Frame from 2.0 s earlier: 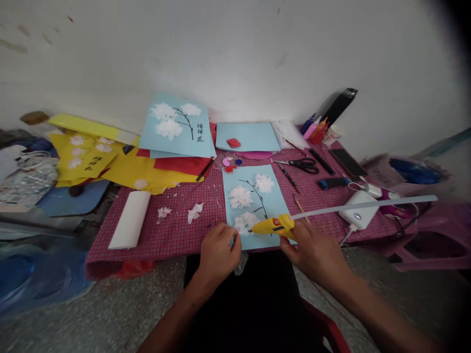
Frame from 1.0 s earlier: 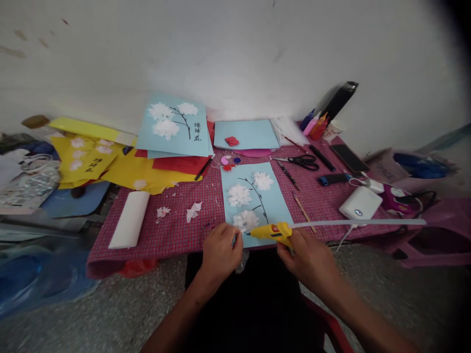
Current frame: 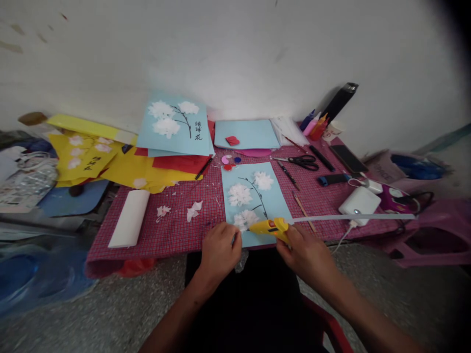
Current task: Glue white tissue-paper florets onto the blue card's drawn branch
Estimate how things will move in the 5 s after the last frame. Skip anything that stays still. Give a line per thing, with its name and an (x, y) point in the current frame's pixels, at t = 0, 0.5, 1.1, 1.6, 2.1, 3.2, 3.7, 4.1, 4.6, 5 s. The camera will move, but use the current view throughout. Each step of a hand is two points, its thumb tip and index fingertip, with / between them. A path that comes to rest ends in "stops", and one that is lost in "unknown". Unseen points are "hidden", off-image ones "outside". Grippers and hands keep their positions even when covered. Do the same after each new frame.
yellow hot glue gun: (273, 227) (273, 227) (276, 227) (272, 227) (274, 225) (274, 225) (272, 225) (272, 224) (289, 228) (303, 230)
left hand: (237, 232)/(239, 237) (237, 231)/(238, 236) (237, 231)/(239, 235) (237, 231)/(239, 235) (240, 238)/(239, 245) (247, 233)/(245, 240) (243, 238)/(243, 232) (242, 234)/(243, 238) (243, 232)/(243, 236) (238, 240)/(243, 233)
right hand: (282, 239)/(282, 233) (282, 238)/(281, 233) (285, 239)/(285, 234) (281, 239)/(282, 236) (282, 236)/(283, 234) (285, 235)/(282, 230) (283, 235)/(282, 232) (283, 235)/(283, 233) (297, 240)/(298, 236) (305, 240)/(316, 251)

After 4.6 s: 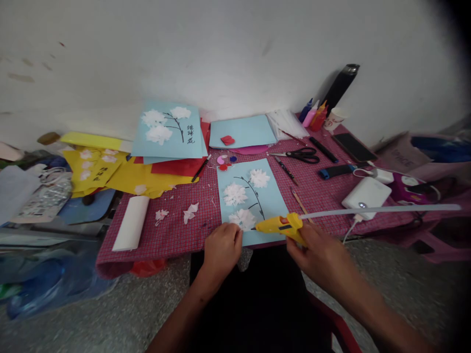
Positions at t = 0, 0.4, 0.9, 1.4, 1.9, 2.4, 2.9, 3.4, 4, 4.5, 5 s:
yellow hot glue gun: (283, 226) (298, 227) (303, 227) (300, 225) (296, 224) (294, 223) (294, 212) (269, 211) (265, 218) (265, 223) (277, 218)
white tissue-paper floret: (194, 208) (194, 208) (194, 208) (194, 208) (194, 208) (195, 202) (228, 224) (248, 231) (251, 240) (248, 247) (230, 225)
left hand: (238, 232)/(239, 236) (232, 240)/(237, 233) (232, 246)/(245, 234) (208, 240)/(215, 233) (191, 213)/(193, 205) (193, 203)/(194, 207) (227, 226)/(227, 225) (249, 232)/(248, 225) (252, 250)/(257, 237) (246, 248)/(250, 250) (228, 228)/(231, 228)
right hand: (291, 237)/(293, 234) (299, 238)/(312, 249) (300, 238)/(312, 250) (296, 236)/(310, 247) (288, 237)/(304, 245) (287, 236)/(302, 244) (277, 230)/(289, 231) (250, 231)/(261, 229) (250, 238)/(262, 237) (255, 243)/(265, 243) (277, 227)/(284, 225)

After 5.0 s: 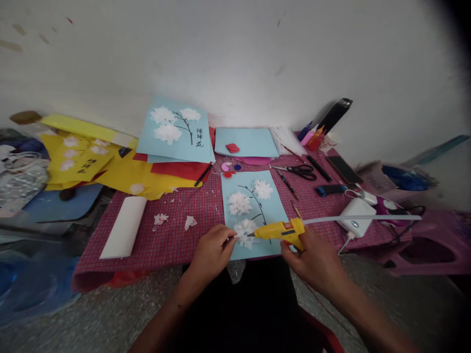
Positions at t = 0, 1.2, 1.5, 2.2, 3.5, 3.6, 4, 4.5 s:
yellow hot glue gun: (283, 231) (268, 232) (264, 231) (270, 233) (293, 238) (292, 238) (298, 237) (300, 237)
white tissue-paper floret: (237, 235) (244, 233) (244, 232) (247, 234) hidden hidden hidden hidden
left hand: (235, 238)/(238, 239) (241, 237)/(241, 241) (242, 237)/(241, 241) (244, 237)/(243, 241) (233, 245)/(242, 241) (234, 246)/(243, 241) (232, 249)/(245, 238) (231, 249)/(244, 235)
right hand: (284, 241)/(290, 238) (284, 242)/(282, 238) (281, 242)/(277, 238) (286, 244)/(284, 242) (295, 249)/(301, 252) (294, 249)/(301, 254) (295, 247)/(307, 258) (295, 248)/(307, 258)

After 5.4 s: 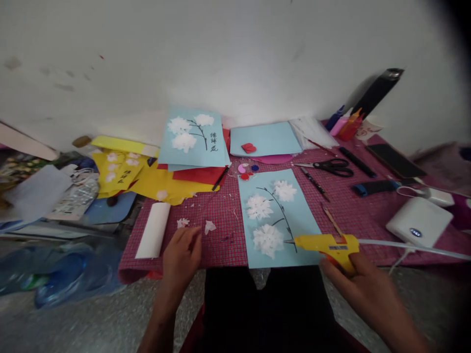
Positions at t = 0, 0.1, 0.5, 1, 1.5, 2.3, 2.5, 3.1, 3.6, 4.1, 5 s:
yellow hot glue gun: (333, 246) (329, 245) (333, 249) (333, 248) (323, 249) (308, 248) stops
white tissue-paper floret: (210, 227) (210, 227) (210, 227) (211, 228) (248, 245) (262, 248) (263, 249) (268, 249) (270, 248) (271, 249) (280, 247)
left hand: (201, 236)/(203, 229) (202, 234)/(203, 224) (200, 233)/(214, 218) (211, 227)/(212, 233) (243, 243)/(247, 244) (257, 250)/(263, 251) (258, 251)/(264, 253) (263, 253)/(268, 255) (265, 252)/(270, 255) (265, 253)/(270, 255) (278, 254)/(280, 259)
right hand: (324, 260)/(344, 275) (322, 260)/(341, 273) (323, 263)/(341, 276) (329, 262)/(348, 279) (330, 262)/(332, 258) (323, 262)/(320, 254) (322, 263)/(319, 257) (326, 264)/(322, 258) (327, 267)/(325, 265) (324, 265)/(321, 261) (326, 264)/(322, 260)

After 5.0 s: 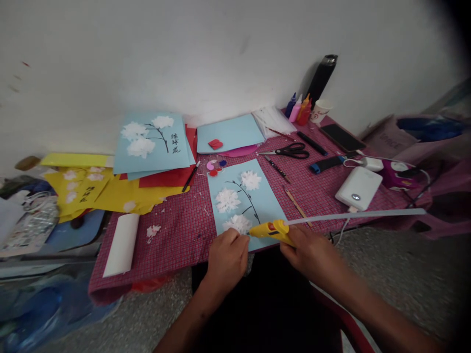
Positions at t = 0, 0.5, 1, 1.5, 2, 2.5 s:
yellow hot glue gun: (273, 230) (282, 230) (290, 229) (290, 229) (293, 228) (295, 227)
left hand: (245, 241)/(248, 245) (245, 237)/(246, 244) (235, 248)/(244, 230) (237, 252)/(247, 237) (241, 252)/(249, 235) (243, 251)/(248, 238)
right hand: (287, 240)/(284, 238) (294, 240)/(292, 237) (300, 240)/(297, 237) (297, 239)/(296, 233) (298, 239)/(302, 242) (298, 237)/(302, 239)

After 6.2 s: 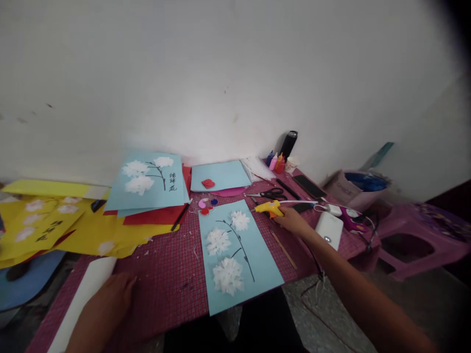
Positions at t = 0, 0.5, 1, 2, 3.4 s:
small white tissue scraps: hidden hidden hidden (172, 261) (182, 255)
right hand: (272, 216)/(273, 216) (279, 227)/(279, 222) (286, 241)/(284, 244) (284, 243)/(283, 244) (282, 245)/(282, 243)

